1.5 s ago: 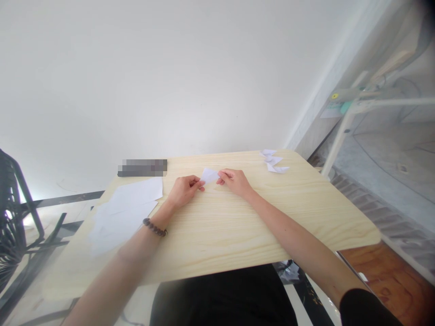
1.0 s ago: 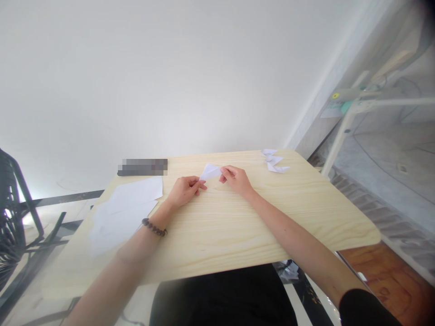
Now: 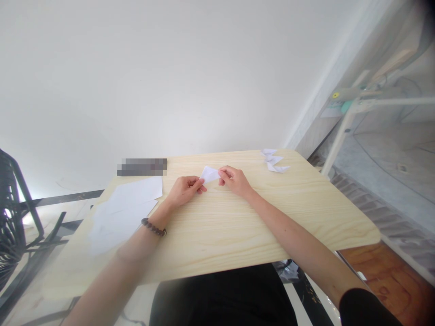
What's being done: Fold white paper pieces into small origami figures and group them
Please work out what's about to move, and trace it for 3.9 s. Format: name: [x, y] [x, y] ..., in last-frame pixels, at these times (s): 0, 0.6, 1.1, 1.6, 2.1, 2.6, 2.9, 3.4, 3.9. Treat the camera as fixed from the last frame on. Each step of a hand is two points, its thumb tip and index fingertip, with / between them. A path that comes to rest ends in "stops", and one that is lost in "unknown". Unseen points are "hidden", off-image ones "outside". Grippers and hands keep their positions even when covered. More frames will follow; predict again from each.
folded white paper: [210, 174] [210, 178] [208, 181] [208, 179] [206, 178] [207, 179] [208, 179] [211, 181] [216, 186]
left hand: [204, 181]/[205, 189] [206, 182]/[205, 192] [207, 184]/[207, 189] [204, 179]/[207, 179] [201, 177]/[201, 171] [203, 179]/[203, 172] [204, 180]/[202, 174] [204, 180]/[205, 176] [207, 184]/[211, 183]
right hand: [221, 173]/[218, 176] [218, 176]/[216, 180] [217, 179]/[215, 184] [218, 176]/[216, 181] [215, 183]/[214, 183] [216, 184]/[212, 183] [216, 184]/[212, 184] [217, 182]/[213, 184] [219, 186]/[217, 187]

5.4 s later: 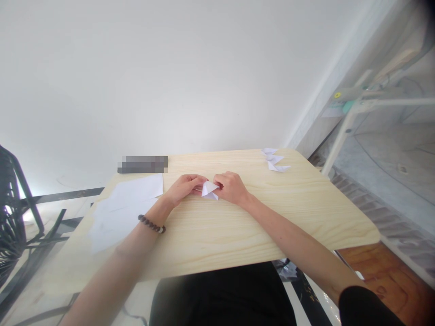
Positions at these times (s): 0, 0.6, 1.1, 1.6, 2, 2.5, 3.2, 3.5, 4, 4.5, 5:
folded white paper: [210, 190] [210, 190] [207, 184] [208, 188] [207, 189] [206, 188] [208, 181] stops
right hand: [212, 186]/[218, 189] [212, 185]/[216, 188] [217, 180]/[218, 186] [215, 181]/[221, 189] [214, 182]/[222, 189] [214, 181]/[222, 189] [217, 177]/[221, 186] [218, 175]/[221, 185] [215, 179]/[218, 187] stops

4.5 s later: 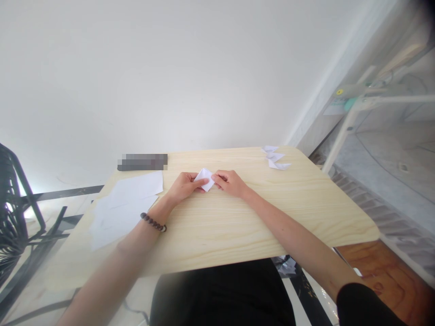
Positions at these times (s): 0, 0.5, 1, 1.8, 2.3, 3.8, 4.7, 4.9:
left hand: [208, 182]/[209, 183] [203, 174]/[210, 181] [209, 185]/[210, 184] [205, 175]/[211, 183] [207, 178]/[210, 181] [204, 176]/[205, 179] [207, 184]/[208, 180] [208, 186]/[209, 185]

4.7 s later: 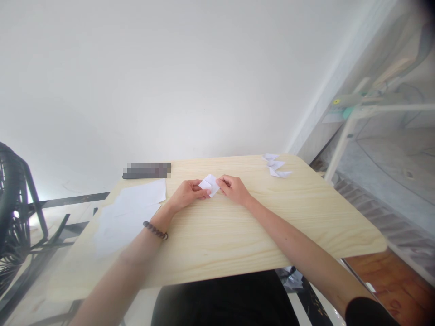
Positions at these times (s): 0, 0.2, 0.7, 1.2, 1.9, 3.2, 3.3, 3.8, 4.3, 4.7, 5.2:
left hand: [210, 193]/[211, 188] [211, 194]/[212, 193] [209, 189]/[211, 190] [206, 183]/[212, 193] [210, 192]/[209, 185] stops
right hand: [218, 182]/[218, 188] [217, 184]/[216, 187] [217, 185]/[219, 192] [217, 185]/[217, 189] [216, 185]/[219, 191] [218, 186]/[213, 181] stops

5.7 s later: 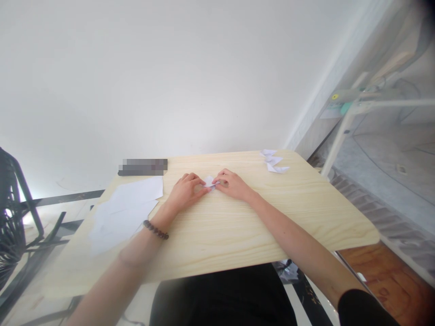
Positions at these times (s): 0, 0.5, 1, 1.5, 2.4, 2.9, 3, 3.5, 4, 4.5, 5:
left hand: [209, 190]/[207, 185] [206, 183]/[207, 178] [207, 183]/[209, 180] [207, 185]/[208, 181] [205, 179]/[204, 178] [208, 184]/[207, 172] [208, 183]/[208, 173] [207, 182]/[207, 177] [209, 185]/[210, 181] stops
right hand: [218, 186]/[213, 184] [218, 181]/[214, 180] [216, 183]/[215, 178] [217, 182]/[214, 179] [217, 177]/[216, 178] [216, 179]/[216, 179] [215, 180]/[215, 180] stops

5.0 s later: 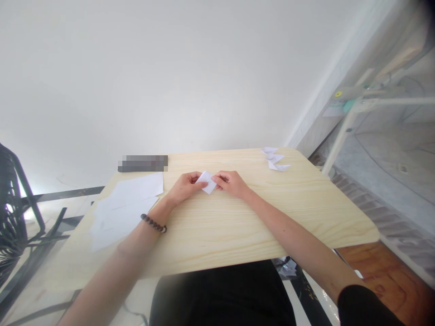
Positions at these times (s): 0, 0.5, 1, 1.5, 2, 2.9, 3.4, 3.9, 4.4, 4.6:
left hand: [208, 184]/[209, 180] [207, 186]/[209, 181] [208, 185]/[210, 181] [208, 185]/[209, 181] [209, 184]/[209, 182] [205, 175]/[207, 185] [207, 180]/[210, 182] [205, 177]/[211, 177] [200, 173]/[200, 176] [205, 178]/[204, 181]

